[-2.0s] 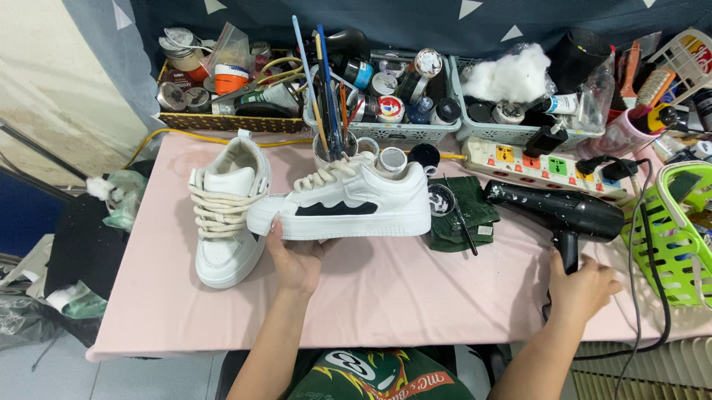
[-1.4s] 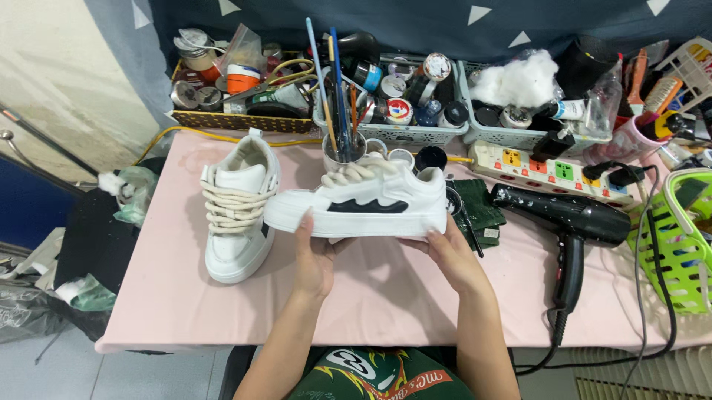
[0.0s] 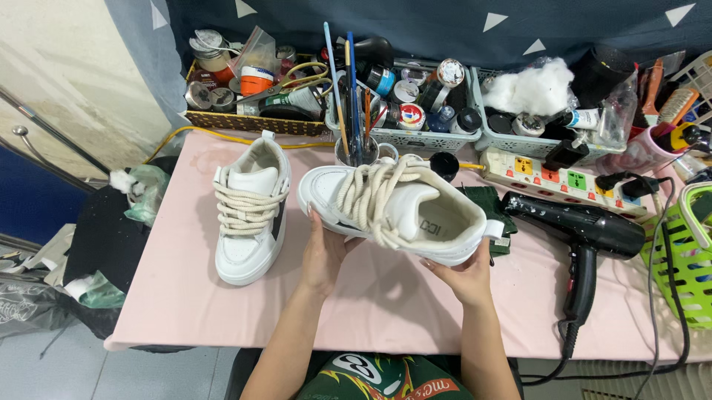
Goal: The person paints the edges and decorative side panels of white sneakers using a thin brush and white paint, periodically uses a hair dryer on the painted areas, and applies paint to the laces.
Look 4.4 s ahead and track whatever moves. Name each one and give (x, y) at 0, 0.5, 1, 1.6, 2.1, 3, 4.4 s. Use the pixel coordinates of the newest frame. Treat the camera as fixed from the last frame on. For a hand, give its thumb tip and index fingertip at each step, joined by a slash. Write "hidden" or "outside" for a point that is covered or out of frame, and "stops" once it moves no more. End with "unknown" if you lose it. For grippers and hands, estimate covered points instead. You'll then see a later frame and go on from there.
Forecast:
white sneaker with black side panel: (395, 209) (399, 222) (411, 211) (407, 211) (372, 212) (337, 225) (333, 229)
left hand: (309, 211)/(346, 195) (309, 210)/(344, 195) (316, 218)/(346, 208) (317, 220)/(309, 180) (378, 243)/(359, 215) (289, 212)/(297, 192) (307, 228)/(312, 213)
right hand: (427, 264)/(460, 217) (434, 273)/(475, 217) (454, 248)/(482, 206) (446, 207)/(466, 145) (405, 229)/(391, 152) (419, 120)/(415, 112) (372, 108)/(382, 91)

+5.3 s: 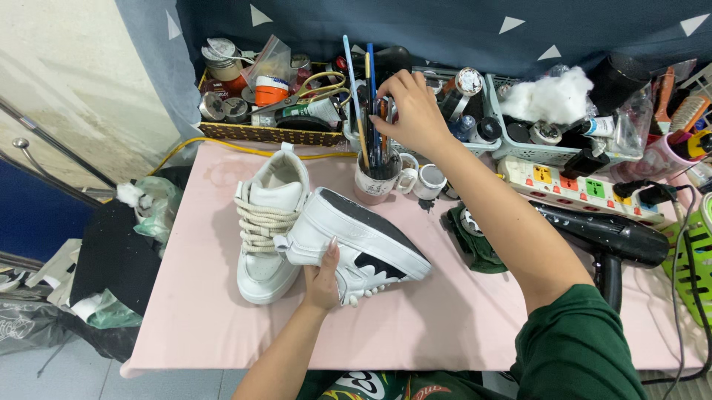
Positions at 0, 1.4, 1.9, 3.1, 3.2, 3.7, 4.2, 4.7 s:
white sneaker with black side panel: (350, 244) (352, 246) (351, 246) (353, 246) (352, 246) (348, 247) (363, 231) (351, 233)
thin silver paintbrush: (388, 131) (401, 138) (400, 147) (407, 145) (410, 145) (497, 179) (566, 205) (549, 216)
left hand: (333, 246)/(336, 227) (336, 248)/(340, 234) (338, 247)/(342, 233) (336, 245)/(340, 233) (336, 246)/(341, 234) (323, 249)/(317, 230) (333, 227)/(337, 212) (320, 232)/(320, 218)
right hand: (378, 122)/(384, 101) (410, 138)/(412, 120) (405, 147)/(409, 134) (415, 149)/(421, 140) (418, 150)/(424, 137) (574, 164)/(588, 161) (559, 192)/(570, 195) (562, 198)/(568, 208)

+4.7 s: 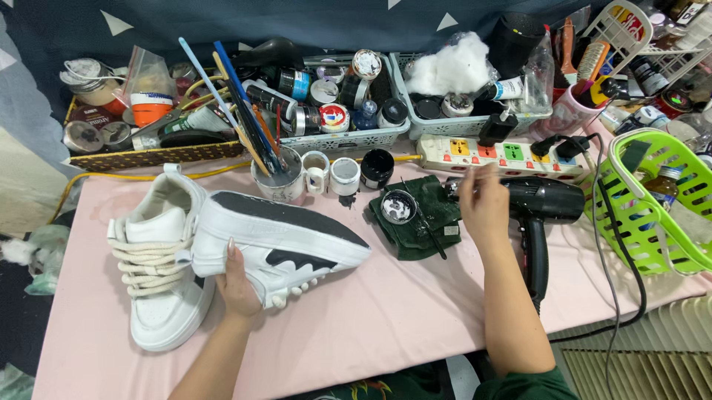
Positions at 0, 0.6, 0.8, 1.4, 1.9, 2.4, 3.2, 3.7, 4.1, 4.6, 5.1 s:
thin silver paintbrush: (459, 191) (454, 209) (461, 227) (461, 234) (462, 227) (468, 219) (468, 223) (480, 230) (475, 236) (491, 236) (481, 204)
left hand: (235, 251)/(235, 234) (227, 252)/(229, 235) (227, 254)/(228, 237) (229, 250)/(234, 232) (232, 248)/(236, 231) (236, 247)/(242, 233) (236, 247)/(240, 230) (236, 249)/(241, 232) (236, 250)/(243, 233) (240, 249)/(245, 234) (245, 248)/(259, 235)
right hand: (467, 171)/(475, 179) (465, 216)/(470, 212) (469, 239)/(470, 233) (476, 248)/(475, 244) (476, 237)/(478, 235) (477, 230)/(478, 221) (481, 236)/(477, 226) (495, 243)/(494, 232) (484, 246)/(479, 234) (509, 245)/(506, 243) (516, 200)/(511, 202)

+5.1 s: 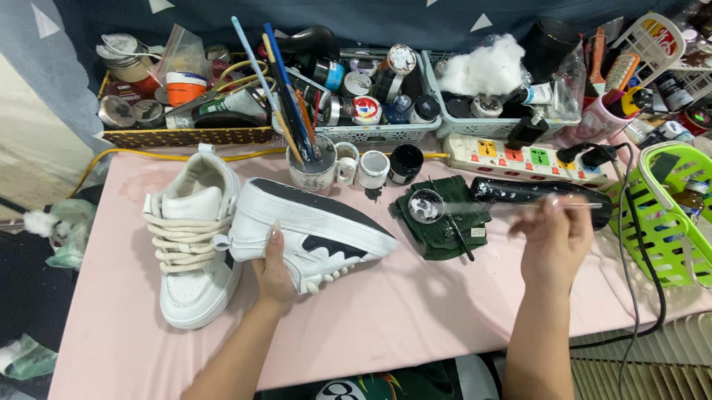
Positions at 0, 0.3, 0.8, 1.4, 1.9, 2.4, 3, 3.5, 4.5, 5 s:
white sneaker with black side panel: (305, 232) (307, 232) (309, 234) (308, 231) (307, 234) (307, 234) (307, 233) (307, 233) (301, 265) (274, 275)
thin silver paintbrush: (517, 206) (446, 146) (399, 153) (439, 132) (389, 166) (441, 135) (401, 151) (447, 130) (517, 285) (476, 323)
left hand: (274, 234)/(287, 223) (280, 237)/(289, 222) (285, 237)/(294, 223) (282, 237)/(293, 223) (283, 238)/(295, 225) (285, 239)/(296, 226) (284, 238)/(296, 224) (284, 237)/(297, 226) (225, 303)/(232, 256) (205, 338)/(196, 285)
right hand: (554, 203)/(549, 205) (456, 137)/(448, 140) (390, 148)/(397, 145) (450, 112)/(446, 125) (386, 165)/(389, 159) (442, 121)/(440, 133) (398, 151)/(398, 149) (453, 114)/(448, 128) (535, 292)/(537, 293) (485, 326)/(493, 320)

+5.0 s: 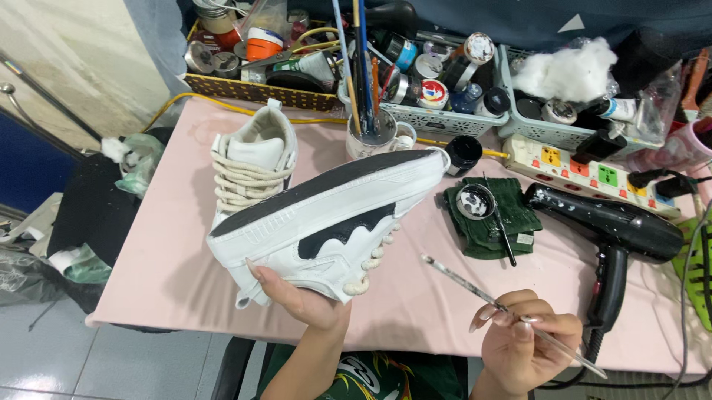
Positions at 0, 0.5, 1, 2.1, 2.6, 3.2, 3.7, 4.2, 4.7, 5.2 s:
white sneaker with black side panel: (325, 228) (344, 227) (346, 225) (358, 220) (358, 221) (358, 221) (358, 222) (358, 222) (360, 221) (364, 223)
thin silver paintbrush: (514, 318) (504, 307) (503, 311) (440, 326) (432, 321) (439, 319) (446, 319) (451, 319) (454, 322) (461, 314)
left hand: (259, 267)/(253, 223) (265, 262)/(269, 220) (282, 258)/(291, 214) (302, 272)/(328, 225) (303, 277)/(329, 227) (304, 279)/(331, 226) (301, 278)/(324, 225) (302, 280)/(326, 223) (305, 269)/(323, 220) (306, 271)/(326, 220)
right hand: (523, 322)/(533, 319) (522, 314)/(526, 309) (527, 322)/(527, 315) (468, 335)/(486, 333) (459, 330)/(476, 329) (469, 330)/(485, 329) (471, 329)/(490, 329) (472, 328)/(489, 332) (479, 330)/(498, 334) (487, 325)/(506, 328)

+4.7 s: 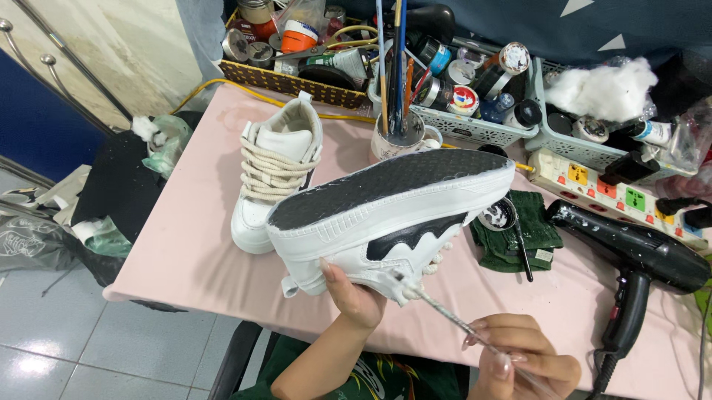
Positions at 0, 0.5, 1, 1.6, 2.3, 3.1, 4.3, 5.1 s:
thin silver paintbrush: (474, 334) (482, 328) (477, 329) (484, 329) (485, 330) (504, 328) (518, 346) (536, 349)
left hand: (325, 266)/(346, 218) (327, 267)/(349, 218) (327, 272)/(347, 218) (327, 268)/(345, 219) (326, 264)/(341, 214) (325, 261)/(341, 211) (322, 262)/(333, 212) (320, 258)/(333, 208)
right hand: (500, 346)/(519, 352) (509, 342)/(528, 347) (498, 341)/(519, 345) (507, 341)/(531, 348) (505, 336)/(530, 344) (513, 331)/(536, 341) (520, 338)/(542, 345) (540, 343)/(564, 344)

